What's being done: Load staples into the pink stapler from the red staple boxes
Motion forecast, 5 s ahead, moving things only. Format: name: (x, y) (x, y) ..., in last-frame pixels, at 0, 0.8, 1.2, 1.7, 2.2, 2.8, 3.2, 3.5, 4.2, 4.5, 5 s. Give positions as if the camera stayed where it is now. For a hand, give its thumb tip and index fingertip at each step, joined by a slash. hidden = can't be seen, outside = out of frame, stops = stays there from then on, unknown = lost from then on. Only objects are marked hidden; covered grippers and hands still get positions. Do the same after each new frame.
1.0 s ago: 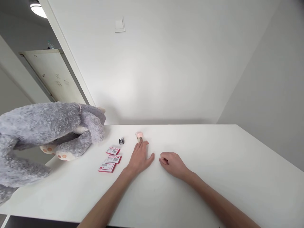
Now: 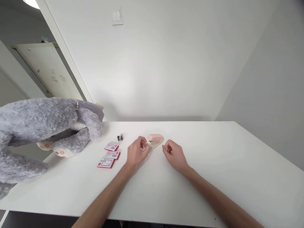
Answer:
pink stapler: (155, 141) (158, 142) (159, 142) (162, 145) (163, 145) (163, 144) (164, 144) (166, 146) (163, 142) stops
left hand: (147, 146)/(147, 144) (155, 144)/(154, 146) (155, 145)/(155, 146) (158, 150)/(158, 151) (159, 150)/(156, 154) (161, 152)/(154, 156) (162, 154)/(159, 154) (162, 157)/(161, 151) (153, 147)/(154, 142) (152, 146)/(152, 141) (151, 144)/(150, 137)
right hand: (164, 148)/(169, 152) (164, 147)/(167, 149) (165, 146)/(166, 145) (159, 149)/(158, 142) (160, 148)/(159, 142) (162, 145)/(161, 140) (164, 142)/(162, 139) (172, 135)/(167, 136) (178, 134)/(176, 133) (177, 138)/(176, 134) (177, 140)/(175, 135)

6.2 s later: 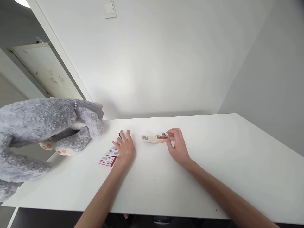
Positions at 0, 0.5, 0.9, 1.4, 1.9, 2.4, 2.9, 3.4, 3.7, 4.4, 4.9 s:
red and white staple box: (113, 153) (113, 153) (112, 153) (115, 152) (115, 153) (117, 150) (119, 147) (121, 144) stops
left hand: (127, 144)/(128, 132) (129, 137)/(127, 128) (132, 140)/(125, 132) (137, 140)/(128, 134) (135, 139)/(127, 133) (133, 138)/(124, 134) (132, 138)/(126, 133) (134, 141)/(139, 133) (136, 139)/(135, 134) (140, 142)/(140, 138) (134, 136)/(136, 135)

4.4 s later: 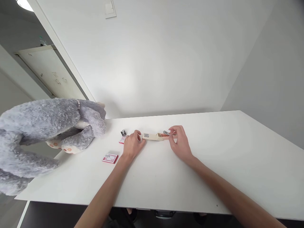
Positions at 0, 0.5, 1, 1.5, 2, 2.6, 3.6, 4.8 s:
red and white staple box: (139, 136) (134, 137) (127, 144) (151, 152) (150, 148) (147, 155) (149, 146) (147, 142)
red and white staple box: (110, 158) (110, 158) (110, 158) (110, 158) (110, 158) (98, 157) (114, 153) (114, 153)
left hand: (142, 140)/(141, 136) (136, 134)/(137, 133) (130, 128)/(128, 129) (149, 140)/(152, 139) (132, 141)/(128, 135) (91, 162)/(99, 156) (144, 147)/(141, 136) (145, 136)/(146, 137)
right hand: (172, 135)/(169, 131) (172, 135)/(169, 131) (166, 142)/(161, 143) (151, 163)/(151, 160) (154, 151)/(153, 154) (151, 160)/(152, 164) (153, 149)/(147, 148) (157, 142)/(154, 144)

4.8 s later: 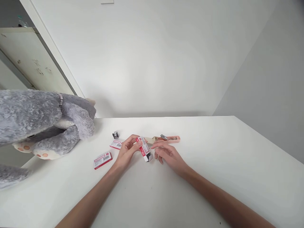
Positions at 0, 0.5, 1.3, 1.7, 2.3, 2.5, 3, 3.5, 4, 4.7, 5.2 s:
red and white staple box: (144, 148) (144, 144) (141, 144) (138, 139) (146, 142) (148, 143) (151, 147) (137, 133) (128, 136) (130, 135) (129, 137)
strip of metal staples: hidden hidden (153, 151) (150, 160) stops
left hand: (141, 142)/(142, 142) (142, 142)/(141, 139) (140, 140)/(139, 136) (134, 134)/(137, 131) (141, 141)/(142, 132) (142, 144)/(144, 134) (146, 149)/(149, 140) (134, 135)/(136, 132) (129, 138)/(125, 134) (124, 142)/(131, 132) (122, 143)/(129, 134)
right hand: (156, 149)/(151, 151) (153, 155)/(152, 153) (153, 154)/(155, 156) (152, 163)/(153, 165) (161, 143)/(154, 155) (159, 145)/(155, 155) (158, 148)/(157, 158) (159, 145)/(160, 158) (154, 152)/(160, 160) (152, 159)/(154, 160) (152, 165)/(149, 163)

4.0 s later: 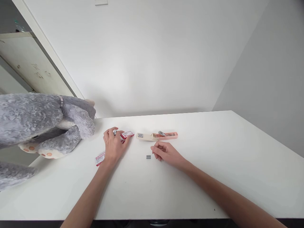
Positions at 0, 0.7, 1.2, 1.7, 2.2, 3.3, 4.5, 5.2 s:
strip of metal staples: (148, 156) (148, 156) (148, 157) (149, 155) (155, 142) (164, 131) (161, 133) hidden
left hand: (128, 136)/(124, 133) (123, 140)/(130, 130) (122, 141)/(128, 132) (127, 140)/(131, 136) (136, 141)/(140, 131) (142, 142)/(143, 137) stops
right hand: (151, 147)/(157, 154) (150, 154)/(152, 156) (150, 160)/(147, 158) (149, 157)/(149, 158) (155, 140)/(151, 142) (166, 131)/(163, 131) (164, 134)/(161, 131) (171, 126)/(170, 121)

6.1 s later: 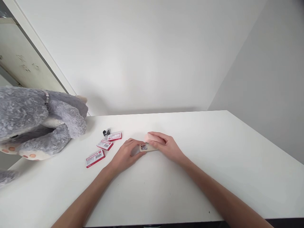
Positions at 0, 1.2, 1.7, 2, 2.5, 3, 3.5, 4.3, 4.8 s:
pink stapler: (151, 142) (155, 134) (153, 136) (153, 136) (153, 135) (153, 135) (153, 135) (153, 137) (153, 138)
red and white staple box: (114, 136) hidden (140, 142) (141, 142) (141, 142) (141, 142) (148, 148) (149, 151) (146, 149)
red and white staple box: (105, 144) (105, 144) (105, 144) (105, 144) (103, 144) (135, 139) (138, 145) (147, 144) (145, 142)
left hand: (145, 152)/(146, 145) (131, 141)/(126, 133) (139, 147)/(142, 140) (129, 139)/(130, 135) (126, 139)/(124, 133) (127, 140)/(131, 134) (141, 150)/(139, 137) (147, 153)/(143, 138) (145, 152)/(139, 138)
right hand: (151, 141)/(149, 134) (156, 142)/(158, 124) (153, 147)/(156, 126) (152, 147)/(156, 126) (152, 146)/(156, 126) (153, 145)/(156, 127) (152, 145)/(156, 127) (156, 134)/(155, 127) (157, 134)/(155, 130)

